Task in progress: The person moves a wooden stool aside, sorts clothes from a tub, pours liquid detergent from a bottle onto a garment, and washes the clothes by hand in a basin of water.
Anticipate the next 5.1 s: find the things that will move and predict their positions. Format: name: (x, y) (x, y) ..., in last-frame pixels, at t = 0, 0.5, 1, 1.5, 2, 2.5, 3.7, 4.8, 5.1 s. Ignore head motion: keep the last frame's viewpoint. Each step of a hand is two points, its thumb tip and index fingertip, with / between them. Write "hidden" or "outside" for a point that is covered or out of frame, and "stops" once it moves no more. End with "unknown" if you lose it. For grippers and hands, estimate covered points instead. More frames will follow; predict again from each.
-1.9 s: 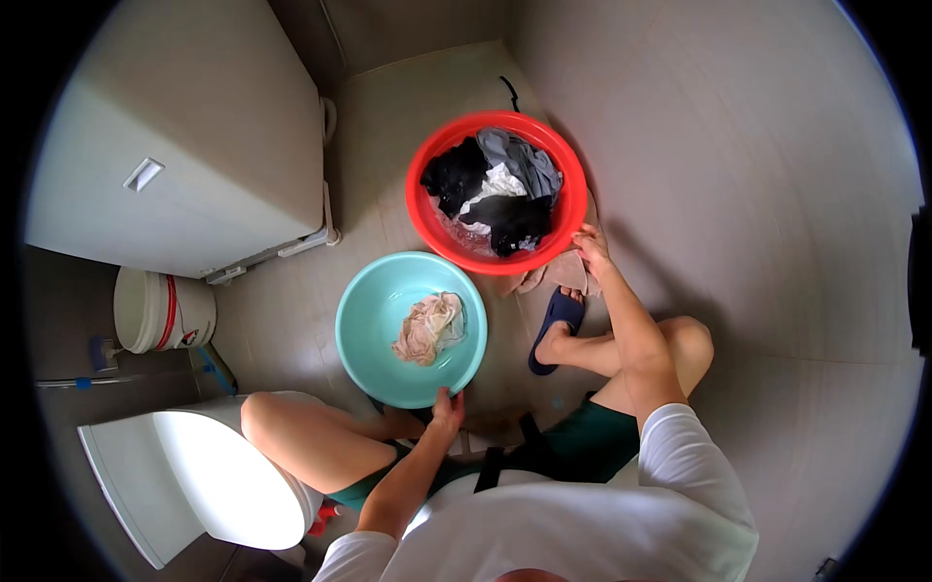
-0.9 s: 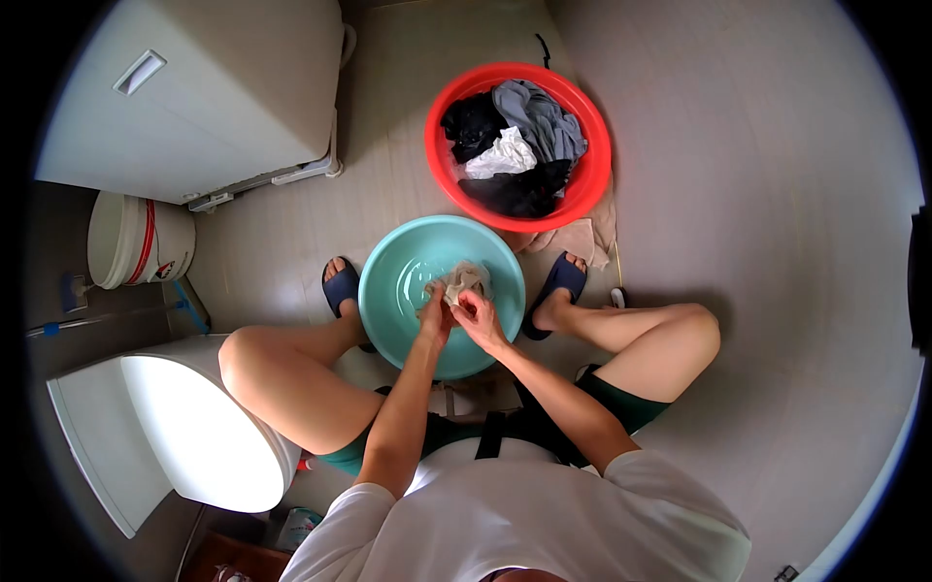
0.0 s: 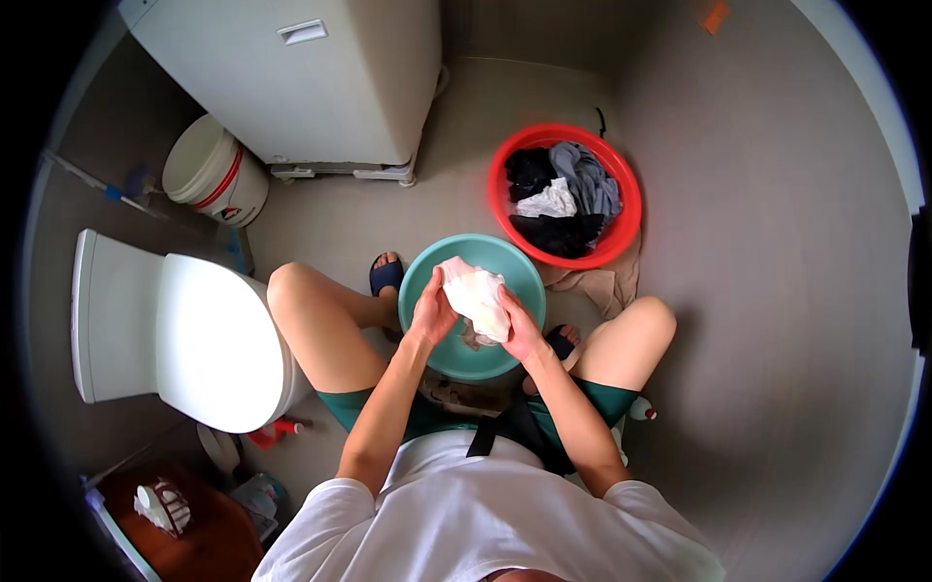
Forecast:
beige garment: (475, 300) (472, 273) (449, 303) (447, 305) (451, 301) (453, 302) (470, 301) (478, 299) (460, 315)
left hand: (435, 266)/(464, 262) (434, 291)/(456, 295) (436, 288)/(453, 287) (461, 293)/(478, 296) (454, 297)/(473, 300) (460, 292)/(472, 300) (453, 298)/(466, 296) (442, 277)/(466, 271) (475, 308)/(472, 287)
right hand: (501, 285)/(480, 279) (488, 276)/(472, 270) (481, 321)/(482, 328) (464, 288)/(470, 300) (456, 297)/(462, 310) (475, 279)/(477, 292) (443, 297)/(449, 309) (520, 296)/(513, 306) (488, 299)/(480, 309)

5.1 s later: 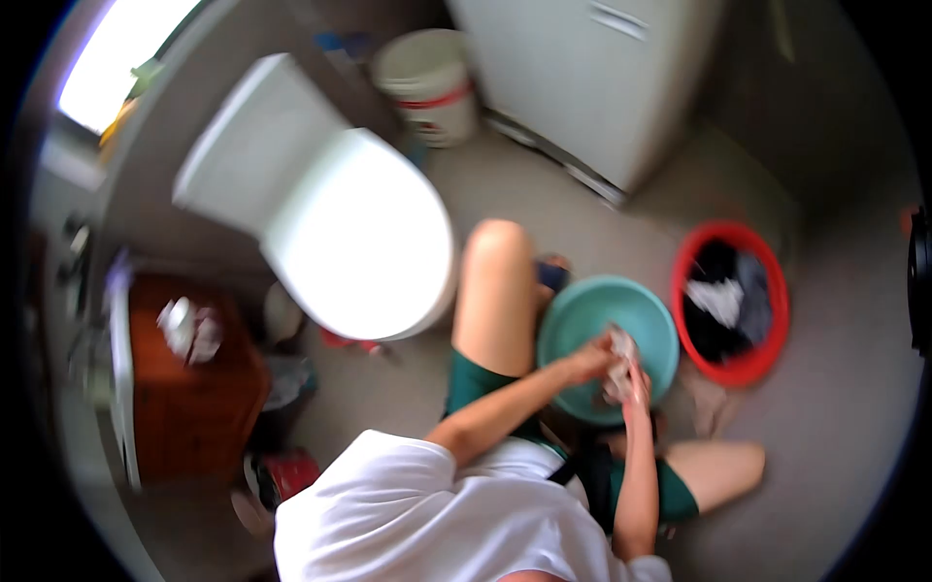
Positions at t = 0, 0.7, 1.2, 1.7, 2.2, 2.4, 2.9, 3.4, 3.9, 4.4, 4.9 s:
beige garment: (619, 364) (617, 350) (617, 347) (621, 342) (605, 358) (602, 361) (600, 350) (594, 353) stops
left hand: (622, 361)/(629, 341) (607, 345)/(597, 346) (601, 336)/(606, 334) (618, 324)/(627, 313) (608, 342)/(616, 326) (612, 346)/(618, 333) (600, 349)/(599, 331) (620, 370)/(636, 343) (127, 325)/(112, 313) (113, 336)/(118, 342) (119, 325)/(111, 325)
right hand: (635, 359)/(621, 362) (637, 342)/(621, 336) (635, 357)/(656, 340) (653, 362)/(673, 344) (617, 382)/(648, 362) (617, 387)/(638, 369) (608, 391)/(633, 361) (578, 391)/(577, 384) (630, 291)/(636, 269) (416, 187)/(405, 160) (530, 198)/(527, 172)

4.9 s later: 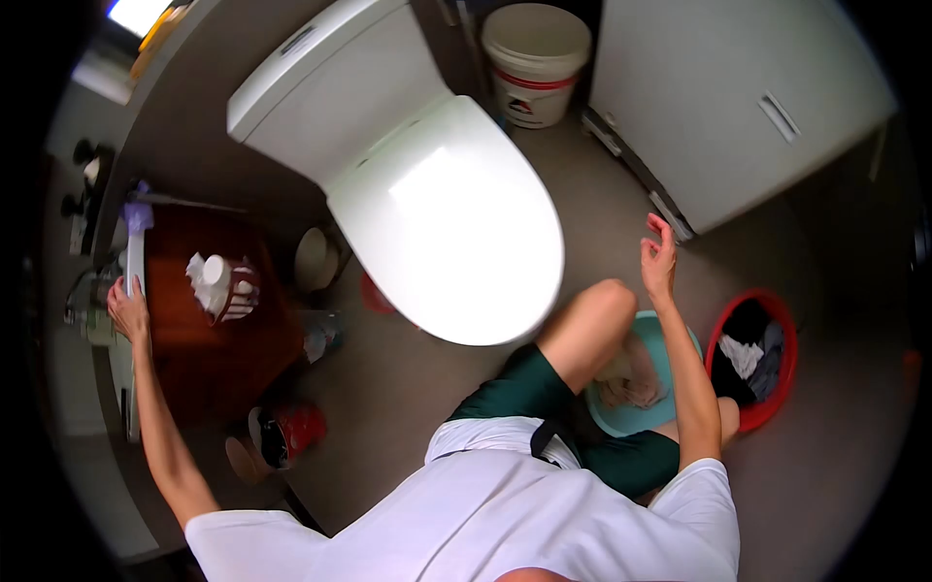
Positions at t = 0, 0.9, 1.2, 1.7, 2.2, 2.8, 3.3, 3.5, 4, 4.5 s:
small clear detergent bottle: hidden hidden hidden (99, 290) (99, 290) (99, 294) (124, 325) outside (734, 465) (709, 372)
left hand: (139, 273)/(130, 271) (665, 372)/(680, 348) (612, 458)/(646, 430) (127, 367)/(106, 330) (106, 302)/(94, 302) (100, 300)/(95, 304) (112, 359)/(105, 349) outside (732, 452)/(729, 436) (702, 352)/(700, 351)
right hand: (646, 242)/(652, 217) (694, 354)/(696, 340) (691, 436)/(687, 430) (709, 520)/(707, 519) (255, 451)/(281, 436) (305, 496)/(339, 489) outside/(413, 536) outside/(718, 558) (722, 482)/(734, 463) (701, 387)/(712, 374)

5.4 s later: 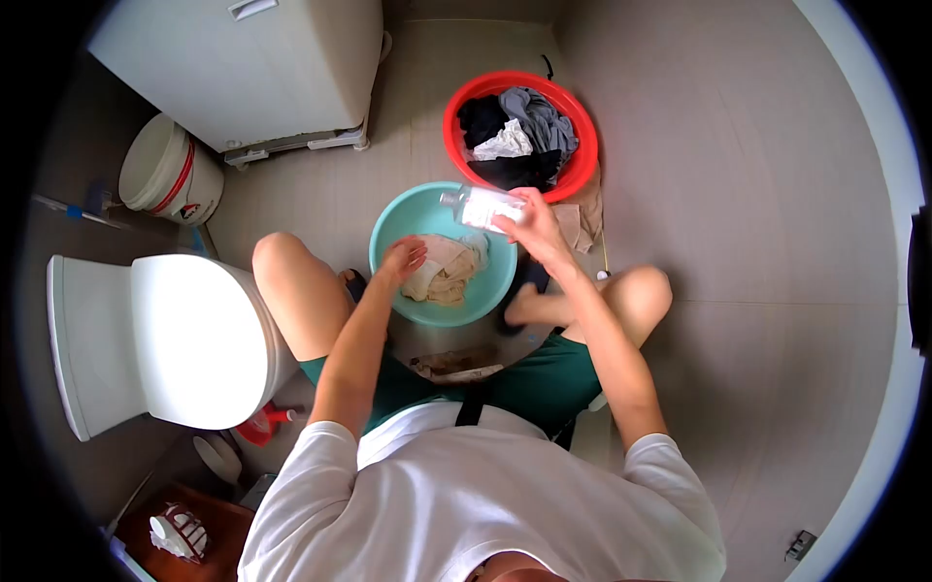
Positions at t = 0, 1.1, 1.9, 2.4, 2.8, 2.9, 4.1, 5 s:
white striped garment: (476, 247) (476, 247) (476, 247) (476, 247) (476, 247) (476, 247) (451, 217) (439, 223)
small clear detergent bottle: (485, 208) (430, 256) (450, 246) (468, 243) (469, 263) (468, 268) (514, 232) (430, 191)
left hand: (414, 240)/(417, 242) (416, 269)/(414, 271) (427, 259)/(435, 256) (428, 250)/(440, 246) (414, 247)/(428, 236) (413, 252)/(424, 245) (425, 215)/(436, 203) (412, 217)/(431, 200)
right hand: (494, 218)/(507, 197) (440, 266)/(438, 239) (453, 257)/(458, 229) (471, 249)/(480, 222) (481, 261)/(481, 258) (484, 263)/(477, 263) (530, 229)/(510, 222) (430, 204)/(430, 153)

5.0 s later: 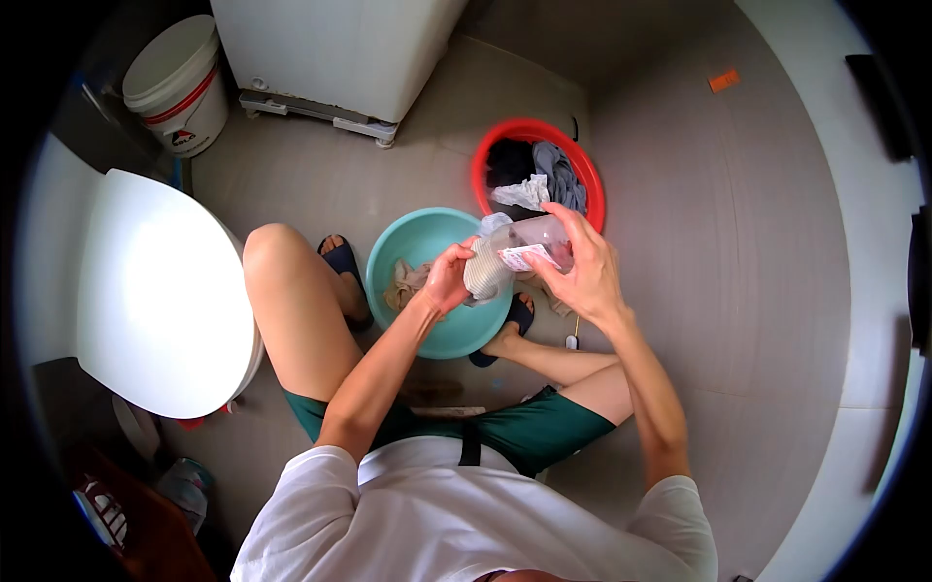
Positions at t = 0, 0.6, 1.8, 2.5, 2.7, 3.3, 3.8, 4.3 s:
white striped garment: (488, 263) (486, 262) (476, 244) (517, 271) (516, 274) (494, 239) (501, 284) (523, 287)
small clear detergent bottle: (534, 243) (536, 239) (529, 261) (550, 274) (586, 282) (580, 324) stops
left hand: (468, 250)/(490, 239) (469, 251)/(489, 238) (471, 260)/(486, 245) (484, 267)/(492, 260) (479, 262)/(491, 255) (458, 236)/(472, 225) (489, 250)/(490, 252) (466, 269)/(478, 270)
right hand: (532, 256)/(551, 208) (538, 249)/(554, 199) (542, 258)/(548, 258) (547, 283)/(553, 262) (580, 286)/(589, 277) (561, 325)/(562, 326) (521, 264)/(499, 257) (583, 250)/(550, 250)

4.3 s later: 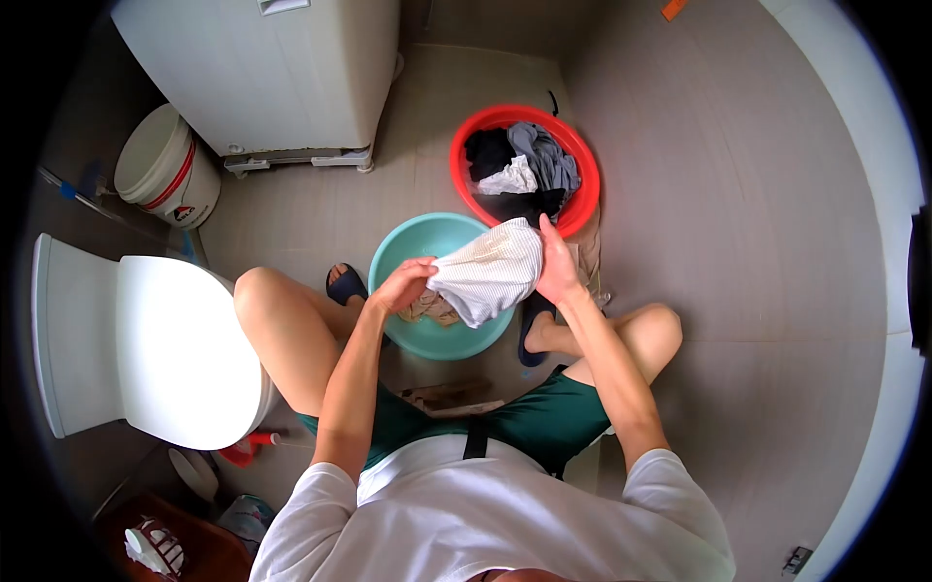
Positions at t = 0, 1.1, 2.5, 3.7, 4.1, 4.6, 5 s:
white striped garment: (488, 271) (442, 270) (435, 279) (441, 293) (431, 294) (434, 290) (478, 262)
left hand: (435, 266)/(450, 265) (427, 255)/(446, 256) (426, 258)/(438, 270) (442, 265)/(456, 270) (440, 262)/(456, 269) (444, 261)/(458, 269) (418, 225)/(449, 230)
right hand: (540, 218)/(507, 227) (433, 253)/(441, 265) (442, 248)/(450, 252) (439, 258)/(448, 269) (439, 266)/(445, 269) (443, 263)/(451, 276) (515, 232)/(501, 233)

